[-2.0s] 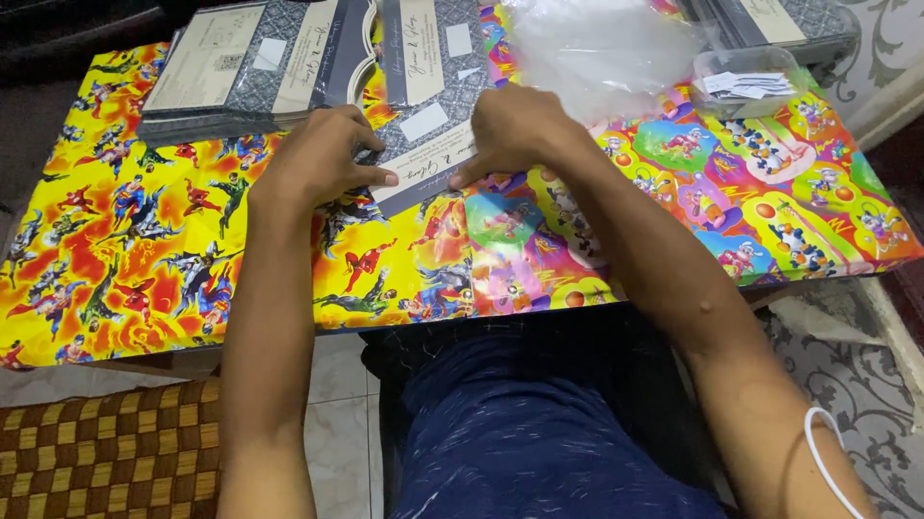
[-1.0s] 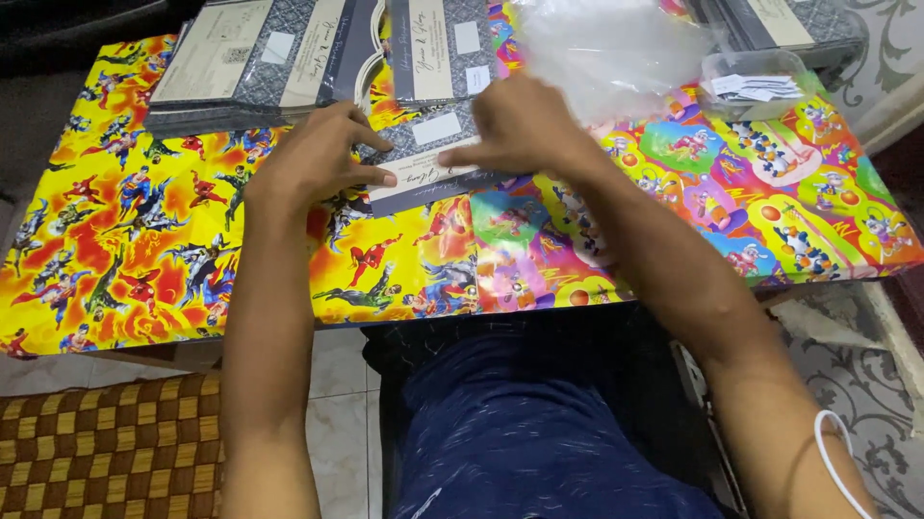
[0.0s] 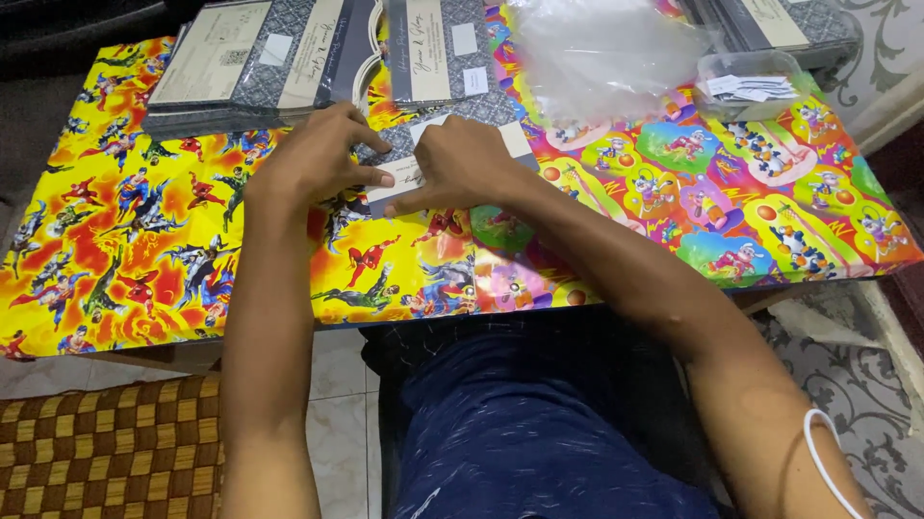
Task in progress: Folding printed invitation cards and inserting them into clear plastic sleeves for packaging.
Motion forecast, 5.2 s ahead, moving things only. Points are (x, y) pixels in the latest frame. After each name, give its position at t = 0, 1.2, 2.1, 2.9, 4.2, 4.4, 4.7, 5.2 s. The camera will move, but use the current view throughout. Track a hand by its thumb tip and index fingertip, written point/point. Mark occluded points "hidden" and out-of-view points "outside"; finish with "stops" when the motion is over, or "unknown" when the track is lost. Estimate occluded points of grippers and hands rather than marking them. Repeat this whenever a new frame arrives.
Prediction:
grey and cream folded invitation card: (445, 153) (447, 182) (436, 183) (438, 176) stops
left hand: (381, 182)/(384, 154) (373, 187)/(395, 154) (378, 188)/(355, 191) (390, 187)/(363, 166) (386, 186)/(373, 162) (388, 187)/(374, 155) stops
right hand: (390, 209)/(434, 183) (506, 140)/(552, 139) (358, 128)/(402, 112) (394, 134)/(439, 112) (407, 114)/(459, 108) (367, 129)/(410, 112) (367, 126)/(405, 102) (415, 133)/(462, 115)

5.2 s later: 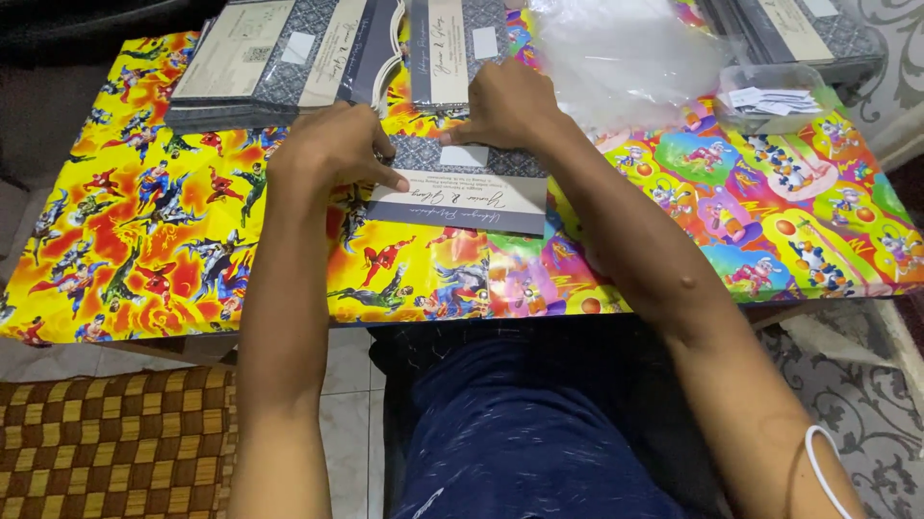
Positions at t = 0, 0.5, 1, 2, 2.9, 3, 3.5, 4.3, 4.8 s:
grey and cream folded invitation card: (459, 183) (462, 183) (462, 183) (470, 195) (478, 131) (482, 126) (486, 192) (468, 56) (463, 42)
left hand: (405, 187)/(391, 151) (406, 175)/(394, 165) (407, 170)/(397, 167) (435, 168)/(408, 149) (476, 91)/(448, 81) (469, 94)/(442, 86) (477, 203)/(422, 148) (454, 83)/(420, 3) (442, 73)/outside
right hand: (434, 137)/(481, 120) (437, 137)/(481, 120) (438, 139)/(486, 126) (523, 184)/(533, 145) (526, 92)/(527, 48) (519, 105)/(530, 52) (531, 175)/(549, 168) (503, 54)/(511, 38) (507, 36)/(514, 17)

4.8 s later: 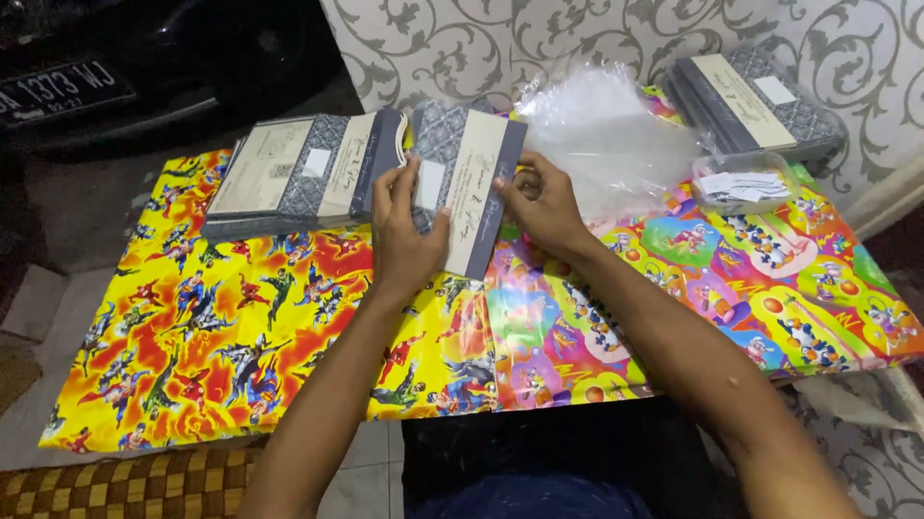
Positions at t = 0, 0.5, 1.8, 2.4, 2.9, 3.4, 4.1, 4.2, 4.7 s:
grey and cream folded invitation card: (456, 187) (485, 173) (508, 123) (515, 129) (518, 140) (502, 136) (461, 143) (460, 143) (462, 150)
clear plastic sleeve: hidden hidden (364, 199) (364, 193) (368, 194) (371, 193) (384, 198) stops
left hand: (440, 214)/(417, 159) (380, 189)/(338, 163) (346, 177)/(357, 152) (388, 181)/(360, 152) (378, 173)/(370, 166) (383, 180)/(372, 163) (383, 179)/(388, 166) (381, 178)/(385, 177) (373, 173)/(368, 148)
right hand: (494, 180)/(499, 161) (531, 160)/(529, 144) (547, 125)/(555, 124) (553, 126)/(564, 124) (540, 141)/(596, 108) (512, 150)/(538, 111) (456, 175)/(495, 130) (455, 178)/(491, 134) (460, 182)/(490, 143)

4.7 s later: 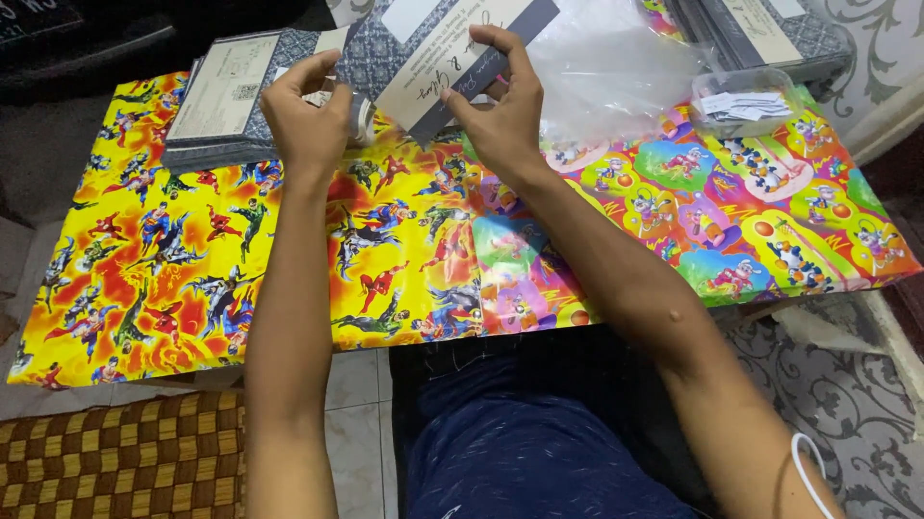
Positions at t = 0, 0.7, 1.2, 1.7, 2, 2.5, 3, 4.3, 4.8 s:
grey and cream folded invitation card: (442, 50) (453, 39) (473, 55) (450, 89) (458, 102) (441, 119) (444, 119) (388, 104) (367, 120)
clear plastic sleeve: (361, 111) (378, 101) (362, 99) (340, 123) (342, 130) (339, 130) (351, 132) (340, 136) (341, 137)
left hand: (343, 82)/(336, 52) (349, 89)/(341, 56) (347, 86)/(351, 58) (360, 90)/(361, 59) (374, 95)/(370, 59) (414, 112)/(367, 35) (429, 190)/(385, 61) (436, 162)/(363, 42) (441, 159)/(375, 44)
right hand: (440, 90)/(472, 40) (475, 51)/outside outside (455, 38)/(425, 32) (453, 55)/(426, 49) (446, 70)/(416, 60) (465, 71)/(434, 59) (457, 80)/(447, 50) (436, 92)/(434, 76)

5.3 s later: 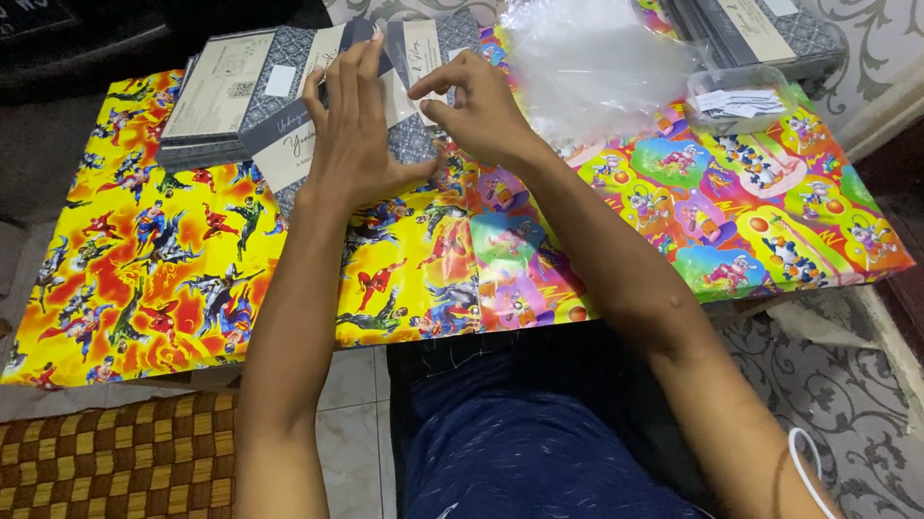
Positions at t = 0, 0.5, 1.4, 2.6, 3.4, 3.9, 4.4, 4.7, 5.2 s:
grey and cream folded invitation card: (338, 138) (331, 138) (334, 149) (359, 164) stops
clear plastic sleeve: (336, 138) (332, 138) (335, 149) (360, 162) stops
small white paper label: hidden hidden hidden hidden hidden (670, 40) (408, 105) (429, 96) (435, 105)
left hand: (444, 153)/(381, 41) (440, 147)/(362, 35) (442, 151)/(363, 41) (388, 110)/(355, 67) (388, 114)/(358, 71) (387, 112)/(358, 71) (387, 110)/(362, 72) stops
right hand: (421, 99)/(411, 93) (417, 111)/(408, 91) (420, 116)/(393, 101) (464, 85)/(448, 68) (705, 96)/(729, 87) (689, 32)/(700, 43) (421, 91)/(423, 85) (439, 107)/(431, 69) (437, 100)/(443, 87)

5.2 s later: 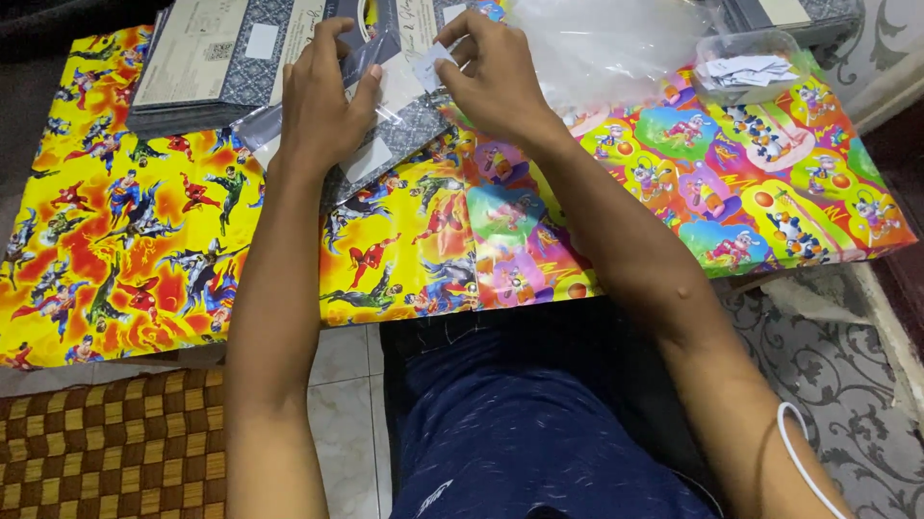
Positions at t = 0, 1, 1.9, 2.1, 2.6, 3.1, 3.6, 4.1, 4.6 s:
grey and cream folded invitation card: (349, 125) (348, 125) (348, 128) (348, 128) (348, 127) (413, 155) (441, 174) (442, 182) (444, 187)
clear plastic sleeve: (349, 125) (349, 124) (349, 126) (350, 126) (348, 127) (413, 152) (441, 171) (442, 179) (444, 183)
small white paper label: (430, 66) (412, 119) (406, 132) (406, 148) (406, 122) (454, 120) (473, 129) (471, 137) (473, 143)
left hand: (376, 70)/(353, 30) (380, 70)/(358, 29) (389, 74)/(362, 31) (391, 76)/(361, 30) (369, 55)/(326, 25) (364, 61)/(329, 46) (388, 100)/(381, 57) (398, 118)/(395, 87) (400, 120)/(398, 93)
right hand: (433, 61)/(439, 46) (421, 88)/(421, 86) (417, 106)/(422, 100) (415, 106)/(423, 101) (424, 92)/(439, 50) (463, 56)/(452, 50) (462, 72)/(453, 64) (458, 87)/(455, 75) (468, 106)/(453, 90)

